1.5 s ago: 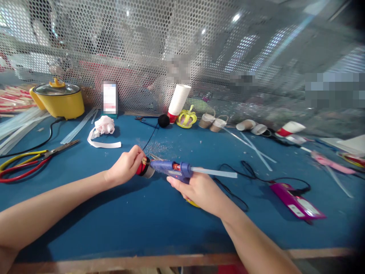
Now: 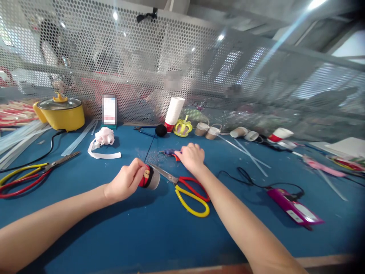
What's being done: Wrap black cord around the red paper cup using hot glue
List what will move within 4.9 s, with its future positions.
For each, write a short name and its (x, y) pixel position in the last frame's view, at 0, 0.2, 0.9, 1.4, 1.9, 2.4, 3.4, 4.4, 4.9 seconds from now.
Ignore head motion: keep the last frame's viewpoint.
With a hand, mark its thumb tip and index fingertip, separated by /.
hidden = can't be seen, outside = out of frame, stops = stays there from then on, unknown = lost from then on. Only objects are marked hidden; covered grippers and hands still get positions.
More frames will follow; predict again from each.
red and white paper cup: (149, 177) (150, 179) (148, 182) (151, 184) (152, 184) (152, 184) (143, 170) (147, 171) (153, 188)
blue hot glue gun: (173, 154) (180, 157) stops
black cord: (149, 149) (150, 150) (156, 159) (155, 160) (153, 154) (151, 154) (154, 149) (151, 149) (152, 152)
left hand: (143, 169)/(144, 171) (144, 171)/(145, 173) (145, 167)/(146, 167) (146, 173)/(147, 170) (144, 177)/(147, 172) (143, 179)/(148, 173) (139, 155)/(139, 154) (144, 160)/(148, 154) (152, 175)/(158, 175)
right hand: (168, 150)/(178, 159) (148, 150)/(147, 161) (158, 145)/(157, 152) (154, 150)/(155, 157) (149, 156)/(150, 165) (147, 159)/(149, 167) (148, 171)/(148, 162) (151, 183)/(154, 165) (166, 151)/(147, 156)

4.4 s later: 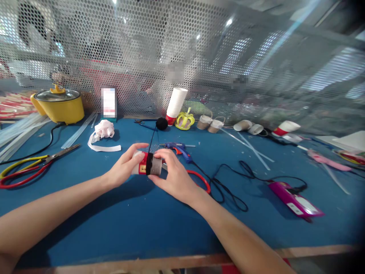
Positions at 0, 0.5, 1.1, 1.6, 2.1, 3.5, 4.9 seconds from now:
red and white paper cup: (147, 164) (153, 181) (149, 177) (147, 174) (147, 173) (144, 171) (148, 174)
blue hot glue gun: (180, 148) (180, 148) (179, 149) (187, 140) (176, 167) (169, 183) (174, 166)
left hand: (144, 153)/(148, 147) (152, 168)/(158, 168) (148, 164)/(149, 167) (144, 162)/(147, 162) (143, 158)/(146, 159) (143, 158)/(146, 158) (145, 162)/(149, 157)
right hand: (151, 175)/(154, 158) (167, 143)/(147, 149) (183, 146)/(183, 148) (183, 151)/(184, 148) (173, 177)/(177, 184) (170, 186)/(171, 190) (174, 175)/(177, 183)

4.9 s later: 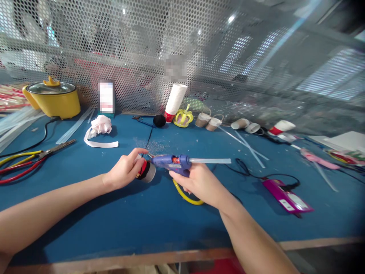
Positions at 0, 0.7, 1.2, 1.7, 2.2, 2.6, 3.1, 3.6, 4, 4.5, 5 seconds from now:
red and white paper cup: (145, 170) (144, 169) (143, 167) (146, 170) (145, 165) (142, 160) (143, 160) (148, 171) (146, 170) (149, 173) (150, 173)
blue hot glue gun: (173, 162) (172, 173) (169, 178) (172, 165) (184, 138) (174, 144) (180, 145) stops
black cord: (149, 139) (149, 138) (149, 138) (150, 136) (150, 137) (150, 136) (148, 135) (155, 139) (156, 150) (157, 141) (154, 142)
left hand: (143, 159)/(147, 153) (142, 156)/(146, 152) (142, 156)/(146, 152) (143, 157)/(147, 152) (139, 153)/(144, 147) (137, 149)/(142, 142) (137, 149)/(142, 142) (144, 159)/(149, 148) (144, 156)/(148, 148) (146, 161)/(150, 152) (144, 163)/(150, 154)
right hand: (172, 172)/(175, 179) (171, 179)/(171, 181) (169, 182)/(170, 186) (171, 172)/(171, 176) (179, 143)/(182, 147) (174, 144)/(177, 150) (168, 139)/(165, 145) (150, 145)/(149, 149) (155, 142)/(153, 148) (152, 146)/(151, 154) (149, 150)/(149, 157)

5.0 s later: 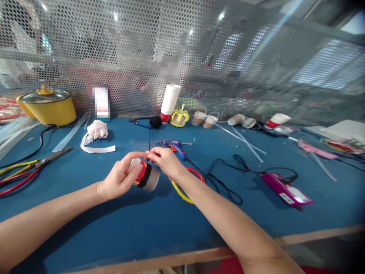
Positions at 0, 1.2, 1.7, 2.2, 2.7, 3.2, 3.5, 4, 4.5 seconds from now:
red and white paper cup: (147, 176) (147, 175) (144, 165) (148, 181) (145, 175) (144, 171) stops
blue hot glue gun: (175, 146) (175, 146) (175, 146) (175, 146) (175, 146) (178, 135) (178, 157) (169, 167) (167, 174)
black cord: (150, 144) (147, 144) (147, 142) (146, 146) (143, 141) stops
left hand: (140, 166)/(146, 157) (139, 169)/(146, 158) (142, 160)/(146, 148) (147, 168)/(152, 167) (142, 162)/(144, 166) (139, 160)/(142, 162) (139, 159)/(142, 161) stops
right hand: (146, 152)/(146, 160) (142, 153)/(144, 162) (150, 175)/(144, 155) (154, 140)/(142, 146) (174, 138)/(173, 143) (179, 148)/(180, 142) (175, 168)/(175, 171) (167, 177)/(172, 184) (167, 180)/(173, 185)

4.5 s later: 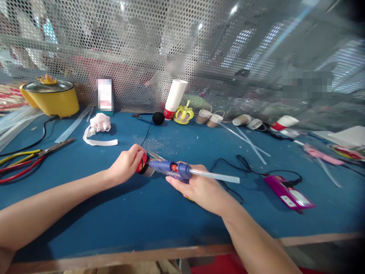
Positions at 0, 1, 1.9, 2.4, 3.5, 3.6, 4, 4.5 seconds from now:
blue hot glue gun: (173, 169) (170, 175) (171, 174) (171, 174) (175, 163) (175, 160) (174, 166) (171, 173)

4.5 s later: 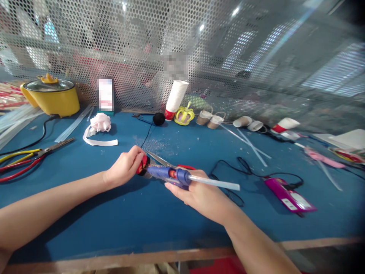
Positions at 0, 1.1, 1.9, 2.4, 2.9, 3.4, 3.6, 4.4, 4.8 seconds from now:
red and white paper cup: (144, 165) (146, 168) (147, 168) (149, 171) (147, 169) (149, 173) stops
blue hot glue gun: (172, 175) (175, 164) (180, 137) (179, 143) stops
black cord: (146, 137) (147, 137) (147, 137) (148, 140) (157, 148) (157, 151) (156, 152) (154, 143) (152, 142)
left hand: (143, 154)/(145, 158) (143, 155)/(143, 160) (141, 158)/(143, 161) (144, 163)/(146, 167) (142, 155)/(145, 154) (143, 160)/(147, 157) (142, 163)/(147, 160) (138, 164)/(146, 160) (138, 164)/(145, 159)
right hand: (167, 181)/(172, 185) (170, 173)/(179, 185) (177, 141)/(178, 146) unknown

